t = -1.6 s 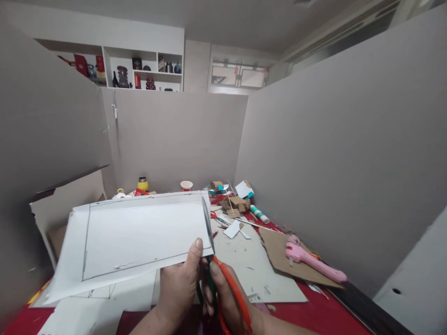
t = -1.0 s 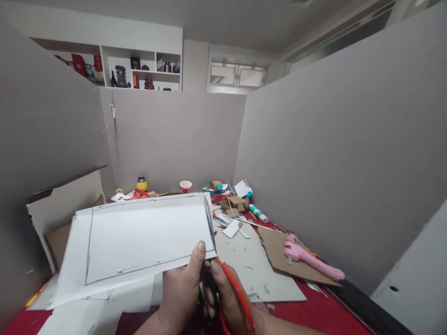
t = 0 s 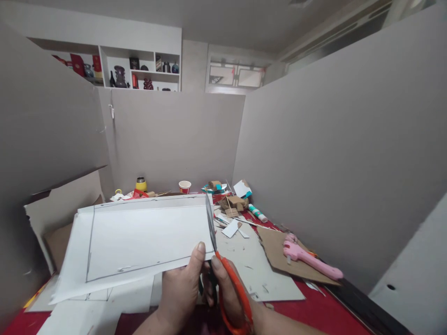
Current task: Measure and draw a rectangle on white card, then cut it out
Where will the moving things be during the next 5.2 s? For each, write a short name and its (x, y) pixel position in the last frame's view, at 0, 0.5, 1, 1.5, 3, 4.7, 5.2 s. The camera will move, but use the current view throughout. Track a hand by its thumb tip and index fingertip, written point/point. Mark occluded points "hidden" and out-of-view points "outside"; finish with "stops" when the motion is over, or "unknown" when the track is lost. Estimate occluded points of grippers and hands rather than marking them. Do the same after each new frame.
white card with drawn rectangle: (138, 243) (138, 242) (138, 241) (140, 240) (197, 210) (139, 210) (139, 212)
scissors with orange and green handles: (217, 259) (217, 257) (217, 257) (217, 254) (235, 232) (214, 275) (214, 275)
left hand: (205, 240)/(211, 279) (205, 241)/(214, 275) (204, 241)/(208, 260) (206, 242)/(212, 277) (214, 259)/(210, 273) (186, 233)/(188, 248) (189, 235)/(192, 251)
right hand: (210, 254)/(205, 289) (210, 254)/(206, 290) (209, 254)/(209, 297) (213, 250)/(208, 289) (217, 239)/(223, 246) (219, 294)/(207, 294) unknown

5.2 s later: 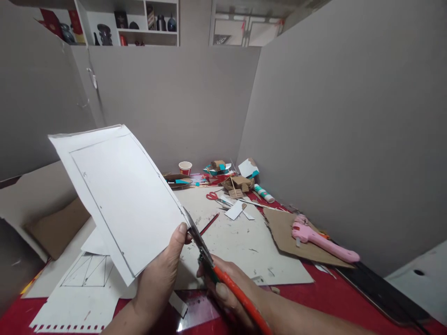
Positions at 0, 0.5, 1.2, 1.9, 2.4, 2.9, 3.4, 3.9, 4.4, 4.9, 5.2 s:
white card with drawn rectangle: (120, 199) (120, 198) (123, 197) (125, 200) (131, 201) (142, 193) (137, 194) (138, 196) (141, 197) stops
scissors with orange and green handles: (211, 265) (211, 266) (212, 264) (212, 268) (211, 266) (213, 259) (214, 253) stops
left hand: (182, 223)/(186, 240) (182, 225)/(181, 234) (181, 224)/(186, 236) (182, 226)/(189, 244) (182, 226)/(187, 245) (138, 202)/(142, 192) (155, 212)/(147, 196) (155, 210)/(146, 194) (156, 212)/(150, 198) (159, 213)/(153, 199) (160, 214)/(152, 196)

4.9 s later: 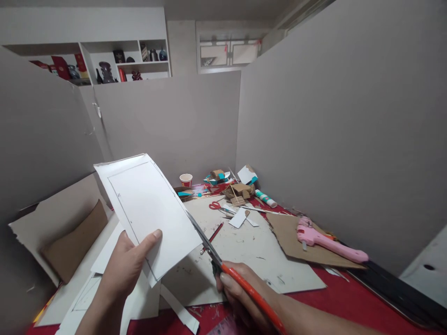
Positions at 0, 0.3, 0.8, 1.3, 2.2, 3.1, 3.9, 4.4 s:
white card with drawn rectangle: (148, 214) (149, 215) (148, 214) (151, 215) (152, 219) (157, 224) (162, 227) (160, 231)

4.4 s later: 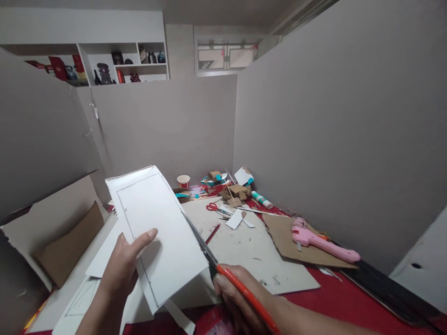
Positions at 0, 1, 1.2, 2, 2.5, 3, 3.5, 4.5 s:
white card with drawn rectangle: (156, 233) (163, 237) (163, 236) (166, 240) (170, 242) (172, 244) (173, 243) (178, 257)
left hand: (160, 227)/(153, 211) (166, 226)/(156, 213) (166, 227)/(156, 214) (170, 229)/(161, 216) (173, 233)/(168, 223) (175, 233)/(170, 221) (176, 233)/(169, 220) (167, 229)/(162, 218)
right hand: (217, 276)/(219, 298) (218, 273)/(224, 302) (217, 273)/(227, 312) unknown

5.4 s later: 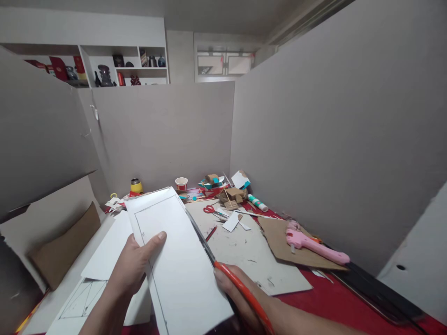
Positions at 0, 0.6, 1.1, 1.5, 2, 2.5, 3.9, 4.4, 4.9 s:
white card with drawn rectangle: (177, 260) (180, 260) (180, 262) (180, 262) (183, 264) (185, 266) (187, 271) (185, 272) (184, 274)
scissors with orange and green handles: (215, 264) (217, 264) (215, 262) (215, 261) (216, 258) hidden hidden (216, 253) (216, 253)
left hand: (166, 231)/(162, 221) (170, 232)/(165, 222) (171, 234)/(167, 224) (171, 234)/(169, 225) (173, 236)/(171, 228) (176, 238)/(172, 229) (181, 242)/(177, 235) (179, 242)/(176, 234) (181, 244)/(180, 237)

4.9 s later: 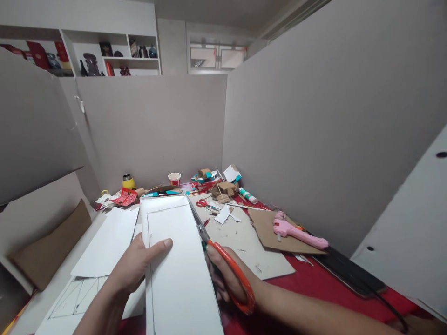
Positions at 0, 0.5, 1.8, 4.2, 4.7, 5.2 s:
white card with drawn rectangle: (177, 266) (159, 259) (152, 236) (167, 228) (157, 234) (132, 245)
scissors with orange and green handles: (209, 245) (209, 238) (205, 250) (236, 221) (236, 224) (229, 225)
left hand: (174, 238)/(173, 231) (164, 231)/(162, 229) (143, 217)/(139, 213) (203, 241)/(204, 244) unknown
right hand: (206, 245)/(208, 273) (206, 243)/(209, 257) (202, 257)/(214, 272) (216, 234)/(216, 239) (215, 242)/(215, 246) (214, 246)/(212, 255)

